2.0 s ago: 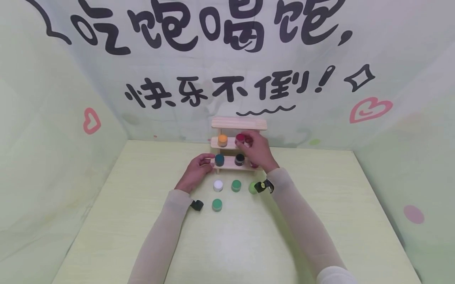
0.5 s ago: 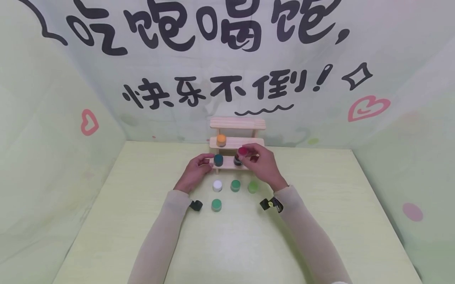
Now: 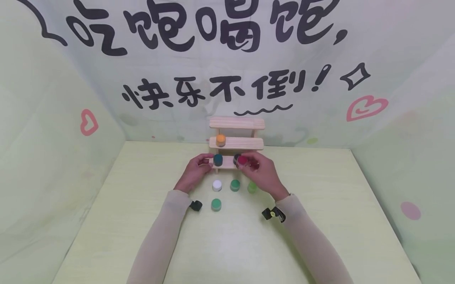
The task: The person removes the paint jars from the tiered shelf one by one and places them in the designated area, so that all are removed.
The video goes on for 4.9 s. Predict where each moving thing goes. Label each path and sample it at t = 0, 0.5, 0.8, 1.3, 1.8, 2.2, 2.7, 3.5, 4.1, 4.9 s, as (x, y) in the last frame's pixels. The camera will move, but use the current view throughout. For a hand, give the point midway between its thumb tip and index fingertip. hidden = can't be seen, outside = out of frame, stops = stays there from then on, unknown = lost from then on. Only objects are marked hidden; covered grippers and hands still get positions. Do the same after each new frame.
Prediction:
dark red paint jar: (242, 161) (241, 173) (240, 178) (239, 190) (238, 201) stops
right hand: (240, 162) (240, 174) (239, 180) (237, 193) (237, 205) (237, 206) (238, 205) (237, 195) (233, 179) (230, 150)

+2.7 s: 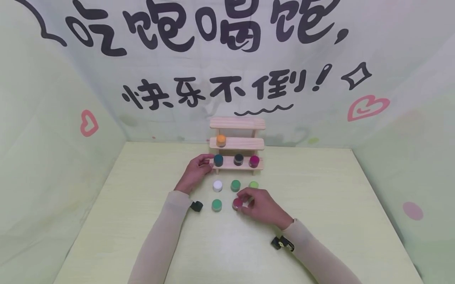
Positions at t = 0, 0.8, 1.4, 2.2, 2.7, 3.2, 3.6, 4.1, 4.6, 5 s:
right hand: (239, 205) (238, 196) (234, 180) (231, 150) (228, 142) (225, 140) (223, 140) (221, 139) (221, 140) (224, 141)

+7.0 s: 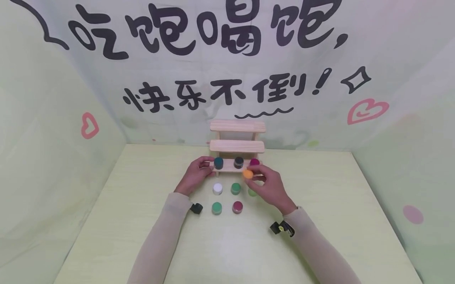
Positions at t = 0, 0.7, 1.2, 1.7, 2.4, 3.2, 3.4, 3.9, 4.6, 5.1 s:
orange paint jar: (248, 175) (254, 185) (255, 193) (257, 199) (256, 207) stops
right hand: (246, 175) (253, 187) (254, 195) (257, 201) (257, 209) (258, 197) (259, 190) (262, 172) (255, 164) (255, 165)

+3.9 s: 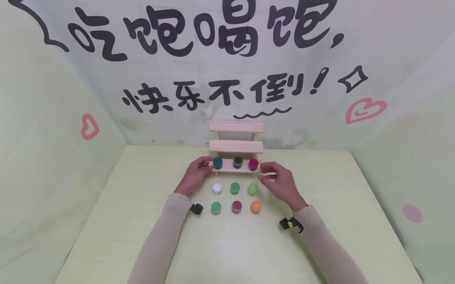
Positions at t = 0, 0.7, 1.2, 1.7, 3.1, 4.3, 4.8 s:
magenta paint jar: (253, 164) (253, 164) (253, 165) (251, 171) (229, 194) (220, 220) (216, 229)
right hand: (261, 172) (254, 164) (254, 165) (251, 172) (229, 196) (220, 223) (215, 232)

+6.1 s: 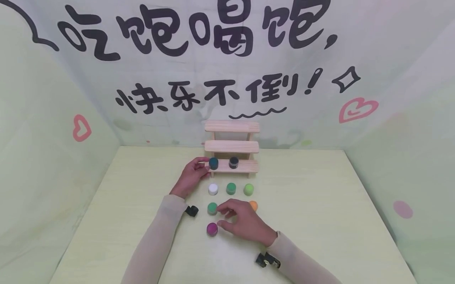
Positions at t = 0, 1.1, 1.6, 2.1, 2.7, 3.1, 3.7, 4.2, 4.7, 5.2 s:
black paint jar: (233, 163) (233, 163) (233, 163) (234, 162) (233, 162) (234, 165) (234, 172) (234, 182) (235, 195) (235, 209)
right hand: (218, 219) (228, 185) (234, 168) (234, 162) (234, 162) (234, 165) (234, 174) (234, 184) (234, 198) (235, 214)

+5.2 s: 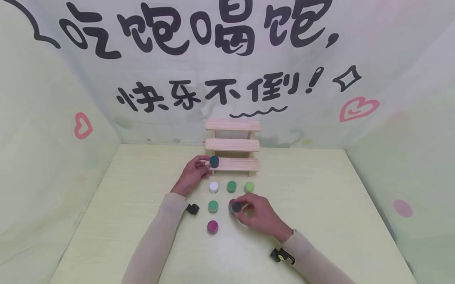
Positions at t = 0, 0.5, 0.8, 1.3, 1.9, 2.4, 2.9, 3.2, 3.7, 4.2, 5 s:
black paint jar: (236, 207) (234, 221) (235, 224) stops
right hand: (236, 212) (235, 225) (235, 229) (235, 228) (233, 220) (231, 206) (229, 191) (226, 181) (222, 166) (215, 161) (216, 165)

